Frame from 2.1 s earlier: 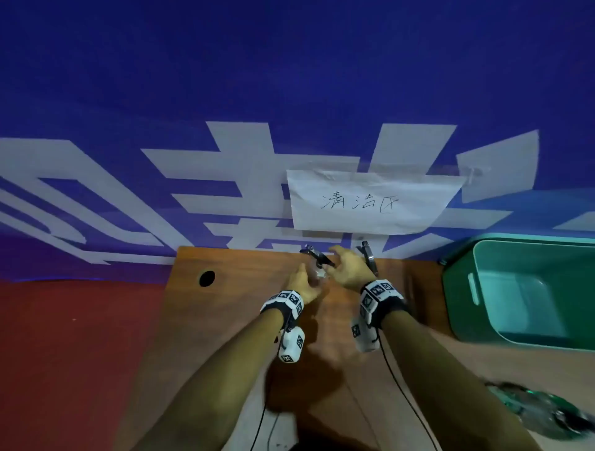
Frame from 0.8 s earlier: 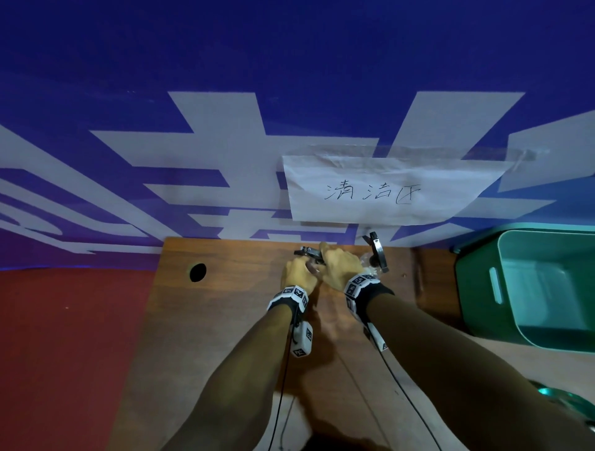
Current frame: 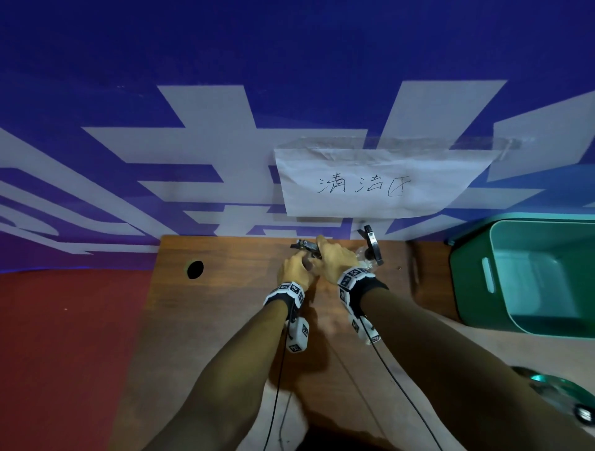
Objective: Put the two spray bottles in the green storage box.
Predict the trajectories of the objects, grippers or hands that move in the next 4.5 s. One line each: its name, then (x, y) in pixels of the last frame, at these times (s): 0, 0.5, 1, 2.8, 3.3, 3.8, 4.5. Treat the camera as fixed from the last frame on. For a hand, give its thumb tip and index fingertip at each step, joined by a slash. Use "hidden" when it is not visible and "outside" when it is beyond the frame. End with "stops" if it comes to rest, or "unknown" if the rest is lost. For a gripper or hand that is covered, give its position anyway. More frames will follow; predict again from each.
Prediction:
left hand: (316, 270)/(314, 263) (325, 286)/(304, 275) (364, 297)/(344, 277) (364, 267)/(362, 269) unknown
right hand: (311, 260)/(319, 246) (368, 263)/(375, 259) (387, 283)/(398, 274) (371, 253)/(373, 252) (368, 258)/(373, 255) stops

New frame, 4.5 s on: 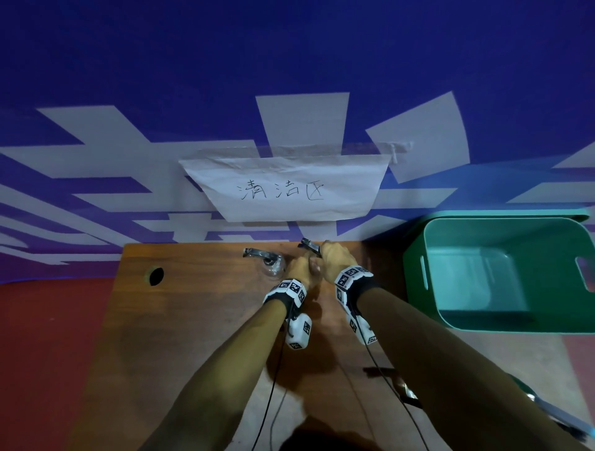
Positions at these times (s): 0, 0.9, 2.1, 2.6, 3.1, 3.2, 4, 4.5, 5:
round clear spray bottle with black trigger: (272, 263) (271, 263) (439, 316) (561, 379) (513, 356) (501, 335) (499, 298) (472, 277) (490, 300)
round clear spray bottle with black trigger: (315, 260) (316, 262) (577, 330) outside outside outside outside (575, 295) (519, 301)
left hand: (315, 273)/(312, 267) (285, 274)/(268, 267) (469, 346)/(425, 318) outside/(545, 358) (555, 375)/(499, 345) (540, 359)/(490, 324) (510, 268)/(494, 277) (482, 281)/(469, 281) (495, 257)/(488, 275)
right hand: (314, 259)/(323, 257) (314, 257)/(323, 256) (586, 320)/(577, 318) outside outside outside outside (545, 281)/(546, 282) (512, 291)/(507, 284)

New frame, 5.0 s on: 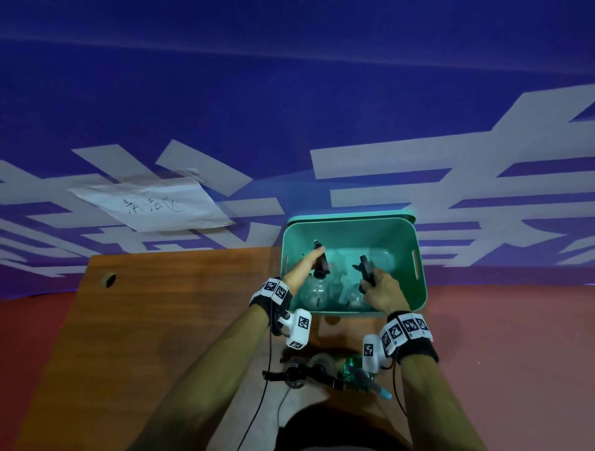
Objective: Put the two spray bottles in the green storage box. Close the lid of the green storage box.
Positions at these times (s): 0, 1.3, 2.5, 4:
left hand: (325, 251)/(331, 268) (313, 284)/(310, 278) (296, 218)/(286, 218) (280, 209)/(280, 228)
right hand: (362, 282)/(365, 277) (358, 292)/(355, 286) (387, 211)/(386, 211) (376, 183)/(376, 188)

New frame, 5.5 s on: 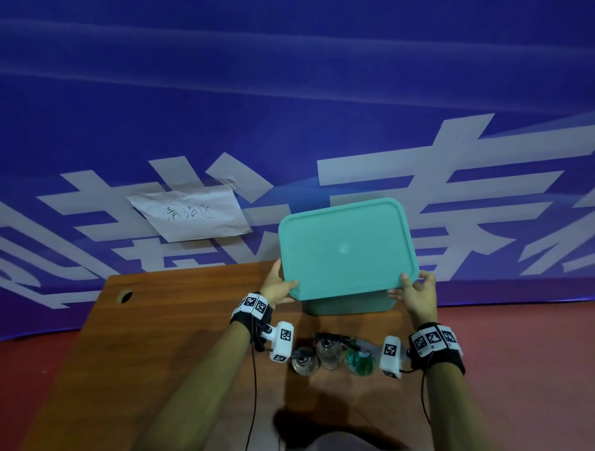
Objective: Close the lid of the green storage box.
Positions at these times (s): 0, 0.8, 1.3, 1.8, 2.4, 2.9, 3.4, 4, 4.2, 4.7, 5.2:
green storage box lid: (347, 248) (349, 256) (349, 257) (346, 255) (346, 255) (347, 257) (348, 258) (345, 258) (345, 259) stops
left hand: (299, 283)/(287, 259) (299, 283)/(290, 269) (298, 283)/(290, 269) (297, 286)/(288, 270) (297, 285)/(289, 268) (297, 287)/(288, 274) (296, 288)/(287, 279) (300, 264)/(291, 259) (299, 251)/(293, 252) (297, 237)/(297, 236) (298, 237)/(303, 237)
right hand: (404, 274)/(414, 272) (402, 271)/(412, 273) (404, 275)/(411, 278) (407, 275)/(408, 275) (407, 275)/(409, 274) (406, 276)/(407, 273) (406, 275)/(409, 274) (391, 248)/(399, 247) (390, 231)/(398, 233) (387, 228)/(390, 231) (389, 231)/(386, 230)

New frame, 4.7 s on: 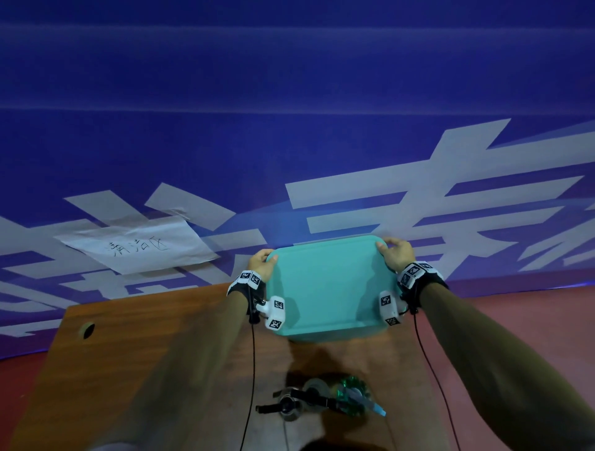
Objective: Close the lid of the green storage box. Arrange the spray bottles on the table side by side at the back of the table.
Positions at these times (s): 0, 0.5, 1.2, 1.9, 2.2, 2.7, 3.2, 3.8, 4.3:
right hand: (377, 244)/(380, 245) (379, 246)/(376, 244) (376, 244)/(379, 246) (362, 275)/(374, 270) (364, 276)/(381, 271) (365, 273)/(383, 268) (356, 291)/(395, 258) (314, 327)/(321, 309) (306, 404)/(316, 396)

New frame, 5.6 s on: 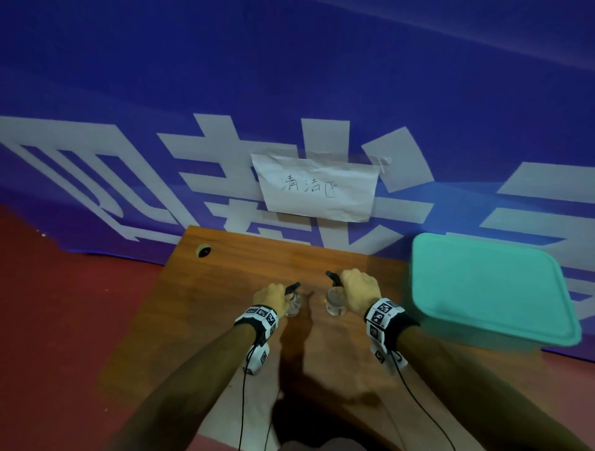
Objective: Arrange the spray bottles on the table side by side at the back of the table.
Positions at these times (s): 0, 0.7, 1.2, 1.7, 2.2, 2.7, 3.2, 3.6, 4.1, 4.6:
small clear spray bottle with black trigger: (292, 301) (292, 253) stops
tall clear spray bottle with black trigger: (336, 297) (312, 247) (313, 243) stops
green spray bottle with blue nozzle: (455, 398) (455, 398) (455, 398) (455, 398) (456, 394) (447, 387) (378, 341) (346, 301) (343, 267) (340, 259)
left hand: (290, 296)/(280, 300) (287, 244)/(281, 246) (289, 241)/(282, 228) (361, 312)/(361, 306) (455, 401)/(458, 386) (464, 393)/(459, 375) (374, 330)/(370, 327) (330, 283)/(334, 280) (330, 263)/(339, 232) (302, 267)/(303, 256)
right hand: (337, 287)/(342, 287) (311, 229)/(314, 223) (310, 226)/(314, 219) (385, 295)/(393, 291) (489, 411)/(493, 387) (483, 385)/(485, 383) (404, 346)/(400, 337) (360, 293)/(360, 288) (347, 251)/(344, 247) (340, 235)/(343, 233)

